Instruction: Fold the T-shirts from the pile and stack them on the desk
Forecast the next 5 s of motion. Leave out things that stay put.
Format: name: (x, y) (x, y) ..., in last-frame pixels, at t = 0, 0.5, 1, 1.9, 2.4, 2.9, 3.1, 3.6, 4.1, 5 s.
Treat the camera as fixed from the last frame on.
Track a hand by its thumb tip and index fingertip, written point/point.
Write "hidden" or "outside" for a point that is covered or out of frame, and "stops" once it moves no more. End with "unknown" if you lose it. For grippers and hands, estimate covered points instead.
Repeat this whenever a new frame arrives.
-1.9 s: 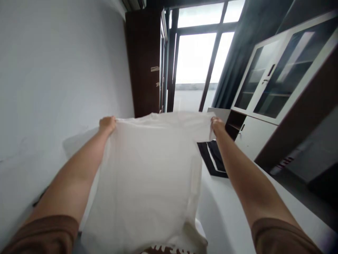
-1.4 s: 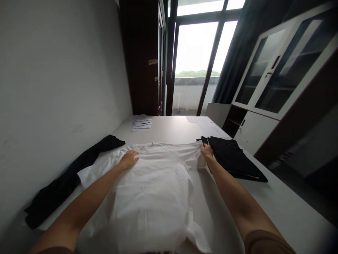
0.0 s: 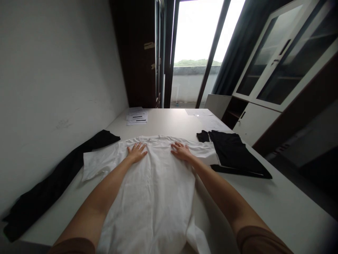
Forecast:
white T-shirt: (155, 176) (157, 169) (158, 161) (158, 157) (151, 157) (154, 161) (155, 162) (159, 164) (161, 165) (160, 166)
left hand: (147, 152)/(145, 145) (148, 145)/(146, 140) (149, 139)/(148, 135) (151, 133)/(151, 129) (195, 210)/(192, 199) (207, 218)/(203, 211) (215, 239)/(216, 231) (207, 252)/(213, 238) outside (220, 251)/(232, 251)
right hand: (172, 151)/(172, 145) (171, 143)/(172, 138) (172, 138)/(173, 134) (175, 133)/(175, 130) (176, 135)/(176, 131) (179, 144)/(178, 139) (180, 143)/(179, 139) (200, 141)/(201, 139) (203, 142)/(204, 140) (200, 137)/(199, 137)

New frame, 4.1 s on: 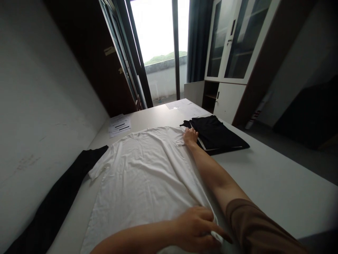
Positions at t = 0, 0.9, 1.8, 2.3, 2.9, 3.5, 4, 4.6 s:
white T-shirt: (149, 169) (148, 170) (133, 179) (106, 189) (133, 176) (132, 184) (131, 184) (133, 182)
left hand: (223, 248)/(226, 240) (214, 237)/(224, 232) outside outside (135, 187)/(136, 194) (94, 177)/(86, 176) (96, 168)/(94, 169) (124, 156)/(124, 154)
right hand: (185, 132)/(186, 130) (181, 129)/(181, 128) (155, 122)/(155, 119) unknown

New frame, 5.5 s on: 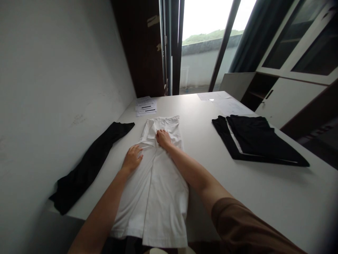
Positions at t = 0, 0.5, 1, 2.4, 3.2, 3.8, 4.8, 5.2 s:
white T-shirt: (156, 162) (157, 163) (156, 162) (158, 162) (158, 163) (163, 156) (171, 158) (171, 154)
left hand: (141, 155)/(143, 150) (136, 154)/(135, 148) (136, 156)/(134, 156) (119, 182)/(116, 187) (124, 183)/(120, 191) (139, 173)/(138, 176) (153, 183)/(150, 188) (154, 179)/(151, 187)
right hand: (157, 135)/(157, 135) (155, 139)/(155, 138) (169, 123)/(169, 124) (168, 130)/(168, 123) (154, 142)/(153, 138) (161, 135)/(160, 131) (159, 143)/(158, 138) (161, 135)/(161, 129)

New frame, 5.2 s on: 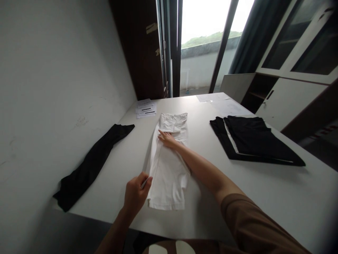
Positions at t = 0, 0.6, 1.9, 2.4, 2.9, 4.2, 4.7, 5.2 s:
left hand: (150, 177)/(148, 184) (161, 191)/(160, 192) (175, 155)/(176, 148) (173, 155)/(174, 148) stops
right hand: (159, 136)/(159, 130) (169, 122)/(169, 119) (183, 124)/(183, 120) (178, 125)/(178, 125) (176, 127)/(177, 125) (173, 118)/(170, 120) (184, 122)/(185, 119) unknown

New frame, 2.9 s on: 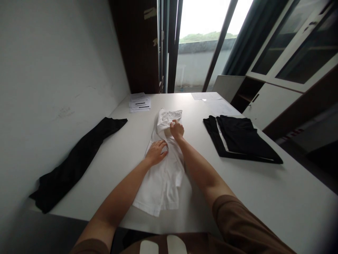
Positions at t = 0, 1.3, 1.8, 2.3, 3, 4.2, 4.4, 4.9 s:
left hand: (167, 152)/(168, 145) (166, 152)/(168, 144) (166, 153)/(168, 146) (166, 153)/(168, 146) (166, 153)/(168, 146) (171, 204)/(169, 204) (177, 225)/(173, 221) (173, 210)/(171, 209)
right hand: (171, 123)/(172, 122) (168, 114)/(165, 116) (179, 118)/(180, 116) unknown

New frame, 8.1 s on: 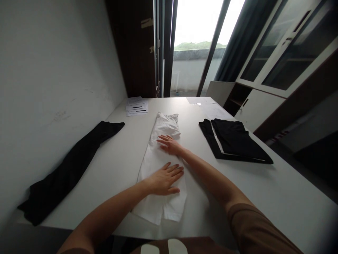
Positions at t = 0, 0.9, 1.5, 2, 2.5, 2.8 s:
left hand: (181, 192)/(186, 173) (188, 219)/(195, 198) (191, 230)/(200, 207) (190, 223)/(199, 203) (166, 176)/(168, 163) (162, 183)/(167, 167)
right hand: (161, 147)/(157, 141) (172, 137)/(174, 130) (167, 133)/(166, 129) (173, 127)/(174, 124) (157, 142)/(154, 137) (156, 143)/(153, 137)

